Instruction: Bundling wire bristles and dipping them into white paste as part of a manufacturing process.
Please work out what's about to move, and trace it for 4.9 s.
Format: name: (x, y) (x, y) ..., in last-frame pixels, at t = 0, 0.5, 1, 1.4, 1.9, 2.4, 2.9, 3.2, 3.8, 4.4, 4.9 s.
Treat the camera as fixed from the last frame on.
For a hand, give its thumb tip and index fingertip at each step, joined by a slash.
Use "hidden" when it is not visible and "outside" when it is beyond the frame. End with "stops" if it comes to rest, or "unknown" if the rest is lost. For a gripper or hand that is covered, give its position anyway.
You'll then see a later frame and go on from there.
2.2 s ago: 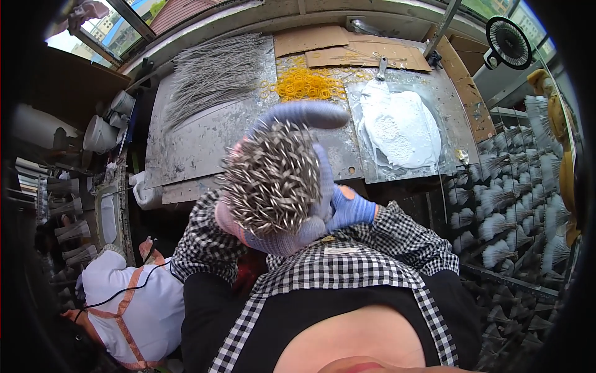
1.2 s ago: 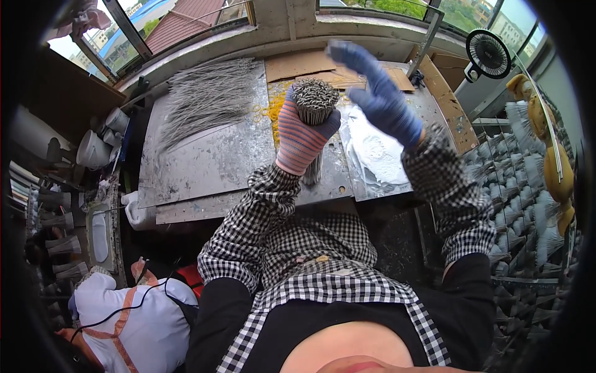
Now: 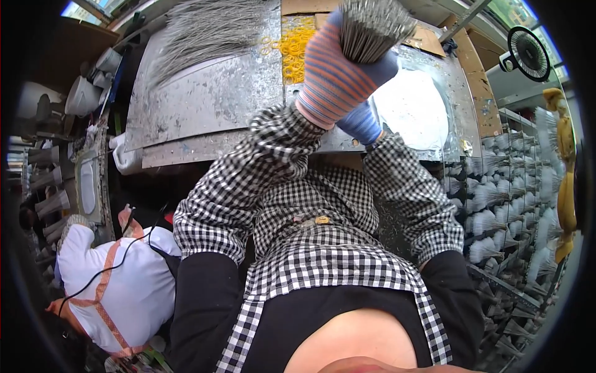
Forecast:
bundle of grey wire bristles: (371, 42) (354, 72) (366, 89) (347, 83) (339, 93) (443, 77) (432, 75) (427, 78) (430, 81) stops
left hand: (390, 54)/(379, 36) (90, 145)/(70, 135) (454, 23)/(469, 11) (266, 9)/outside (410, 62)/(427, 56) (449, 69)/(457, 68) (450, 75)/(457, 71) (458, 83)/(464, 80) (473, 92)/(481, 87) (483, 95)/(491, 88) (490, 92)/(499, 84)
right hand: (312, 107)/(319, 78) (316, 109)/(324, 98) (317, 114)/(323, 103) (315, 114)/(320, 105) (309, 122)/(313, 105) (388, 97)/(394, 93) stops

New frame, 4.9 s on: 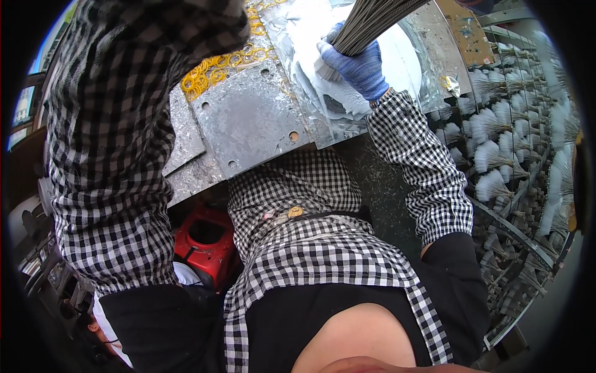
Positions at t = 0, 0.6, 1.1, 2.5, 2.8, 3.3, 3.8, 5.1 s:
bundle of grey wire bristles: (369, 21) (370, 22) (335, 73) (137, 204) (134, 213) (139, 215) (144, 214) (171, 230)
yellow rubber band: hidden hidden hidden hidden hidden (164, 69) (160, 203) (133, 227)
right hand: (320, 51)/(327, 43) (326, 48)/(333, 41) (260, 70)/(257, 48) (150, 181)/(149, 174) (188, 47)/(191, 41) (166, 74)/(166, 67) (159, 201)/(166, 203) (138, 247)/(123, 226)

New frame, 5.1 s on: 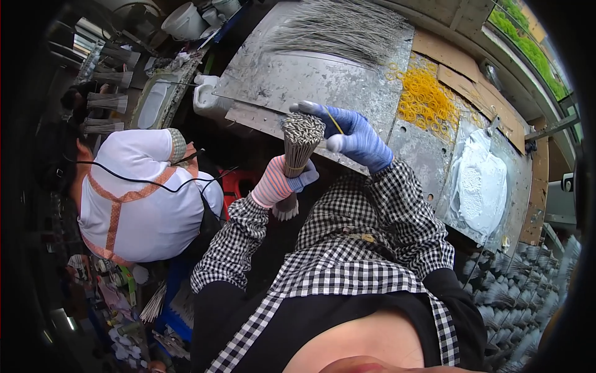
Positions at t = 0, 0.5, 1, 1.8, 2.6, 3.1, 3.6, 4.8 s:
bundle of grey wire bristles: (297, 159) (308, 147) (229, 169) (294, 193) (279, 177) (309, 133) (294, 146) (287, 157)
yellow rubber band: (333, 122) hidden hidden hidden hidden hidden (248, 144) (217, 137)
left hand: (315, 175)/(312, 171) (313, 170)/(311, 144) (289, 189)/(279, 168) (284, 190)/(293, 187) (280, 176)/(288, 173) (302, 134)/(313, 130) (273, 144)/(294, 132) (264, 147)/(274, 141)
right hand: (335, 134)/(304, 111) (285, 163)/(291, 117) (241, 205)/(235, 126) (383, 165)/(383, 158) (381, 164)/(382, 160) (377, 167)/(379, 163) (380, 166)/(382, 161) (375, 186)/(383, 179)

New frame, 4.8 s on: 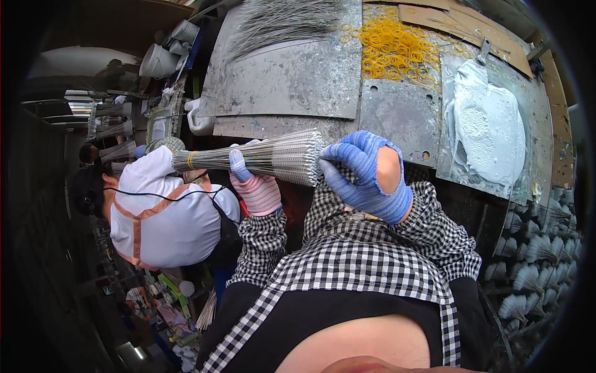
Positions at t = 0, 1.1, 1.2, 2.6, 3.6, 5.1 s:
bundle of grey wire bristles: (256, 158) (260, 170) (263, 170) (269, 169) (317, 146) (341, 108)
yellow rubber band: (190, 160) hidden hidden (231, 159) (291, 91) (313, 19)
left hand: (230, 156)/(242, 147) (226, 175)/(248, 158) (236, 175)/(252, 160) (241, 166)/(259, 148) (316, 133)/(325, 124) (361, 139)/(354, 86)
right hand: (329, 164)/(332, 156) (457, 186)/(460, 182) (496, 204)/(499, 196) (396, 165)/(396, 156) (327, 158)/(332, 140) (370, 158)/(372, 121)

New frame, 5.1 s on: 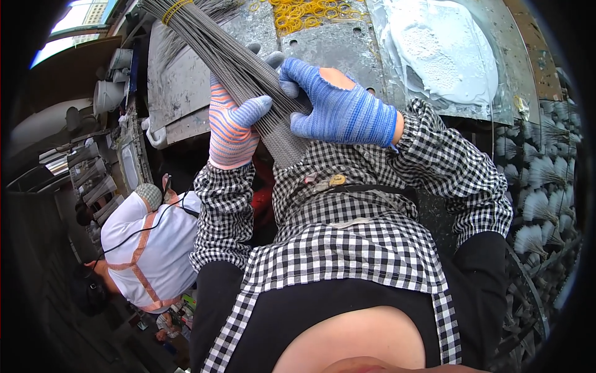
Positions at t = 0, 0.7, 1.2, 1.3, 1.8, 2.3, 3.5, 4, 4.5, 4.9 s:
bundle of grey wire bristles: (240, 79) (243, 88) (237, 82) (236, 77) (275, 16) outside outside (450, 20) (487, 43) (475, 42)
yellow rubber band: (175, 9) (195, 32) (179, 22) (168, 18) hidden hidden hidden hidden (522, 70) (502, 57)
left hand: (270, 103)/(252, 50) (251, 105)/(249, 63) (259, 107)/(247, 54) (260, 101)/(237, 46) (319, 48)/outside (371, 13)/outside outside (461, 5)/outside (459, 26)/(487, 17) (445, 26)/(468, 16)
right hand: (294, 118)/(284, 79) (272, 126)/(278, 94) (285, 118)/(277, 90) (290, 105)/(279, 84) (341, 74)/(334, 52) (381, 50)/(380, 25) (418, 29)/(416, 16) (436, 36)/(440, 32) (422, 42)/(423, 30) (415, 50)/(417, 38)

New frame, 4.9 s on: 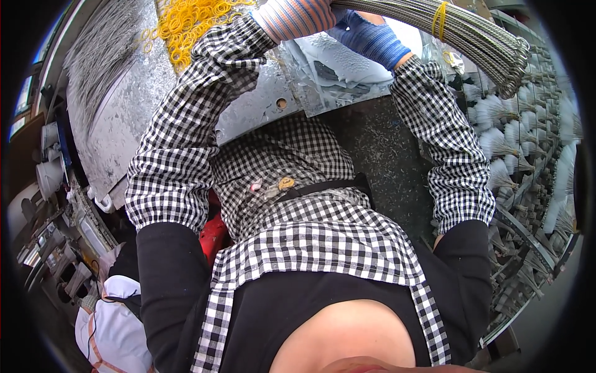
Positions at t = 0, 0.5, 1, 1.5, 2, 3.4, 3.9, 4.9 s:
bundle of grey wire bristles: (405, 9) (400, 10) (393, 7) (387, 11) (382, 4) (144, 203) (136, 215) (136, 193)
yellow rubber band: (440, 21) (438, 24) (437, 20) (428, 22) (424, 10) hidden (118, 255) (84, 197)
right hand: (334, 30)/(334, 15) (335, 33)/(330, 24) (330, 31)/(335, 25) (330, 39)/(334, 29) (328, 35)/(332, 27) (245, 182)/(234, 178) (249, 185)/(239, 180) (167, 164)/(166, 151)

